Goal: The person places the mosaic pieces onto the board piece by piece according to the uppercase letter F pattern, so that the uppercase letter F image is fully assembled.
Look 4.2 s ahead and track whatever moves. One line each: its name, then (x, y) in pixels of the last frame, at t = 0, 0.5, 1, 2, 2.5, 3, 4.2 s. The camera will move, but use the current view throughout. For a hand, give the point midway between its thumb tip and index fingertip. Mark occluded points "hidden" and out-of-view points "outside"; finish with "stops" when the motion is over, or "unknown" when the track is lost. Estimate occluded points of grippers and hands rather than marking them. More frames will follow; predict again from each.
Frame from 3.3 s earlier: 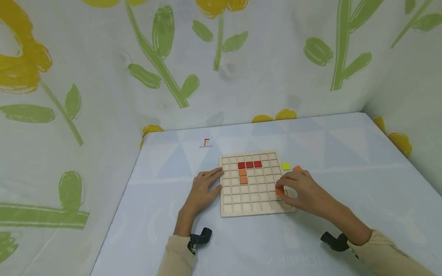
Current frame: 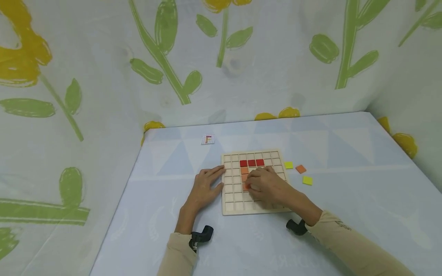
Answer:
orange square tile: (300, 169) (300, 169) (301, 169) (301, 169) (301, 169) (300, 171) (270, 181)
right hand: (247, 190) (263, 181) (279, 175) (302, 170) (302, 172) (301, 173) (272, 185)

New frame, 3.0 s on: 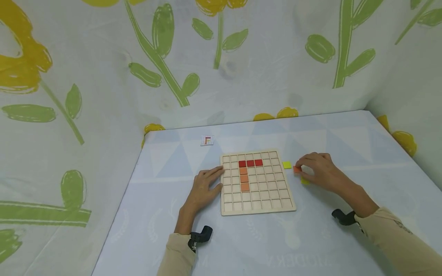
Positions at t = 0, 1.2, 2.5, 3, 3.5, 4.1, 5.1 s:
orange square tile: (297, 171) (267, 181) (251, 193) (248, 195) stops
right hand: (298, 173) (269, 185) (249, 198) (247, 199) (247, 199) (245, 199) (265, 186)

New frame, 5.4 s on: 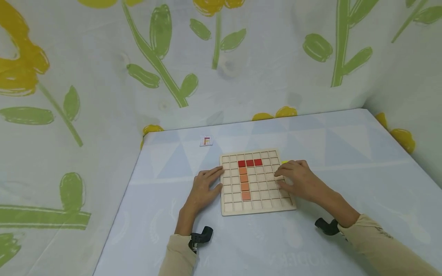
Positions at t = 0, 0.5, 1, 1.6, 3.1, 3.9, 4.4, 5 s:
yellow square tile: (305, 179) (305, 179) (305, 179) (305, 178) (286, 174) (275, 174) (268, 175) (259, 176)
right hand: (277, 182) (291, 177) (300, 178) (305, 181) (288, 177) (275, 177) (269, 178) (259, 179)

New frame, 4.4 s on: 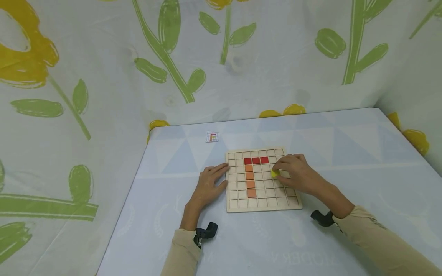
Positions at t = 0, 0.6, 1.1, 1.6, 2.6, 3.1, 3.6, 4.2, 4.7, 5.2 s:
yellow square tile: (274, 174) (266, 175) (261, 176) stops
right hand: (275, 176) (266, 177) (261, 178) (259, 178) (260, 177) (276, 169) (291, 166) (295, 164) stops

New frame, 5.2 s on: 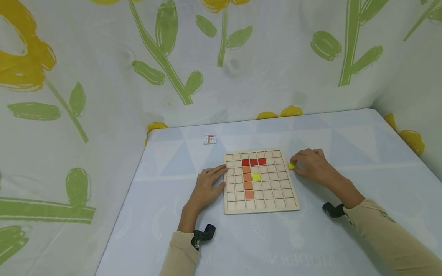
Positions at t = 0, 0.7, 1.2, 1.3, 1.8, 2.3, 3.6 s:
yellow square tile: (291, 166) (287, 166) (282, 168) (281, 168) (278, 171) (275, 172) (267, 175)
right hand: (293, 167) (289, 168) (284, 170) (282, 171) (278, 173) (276, 173) (267, 177)

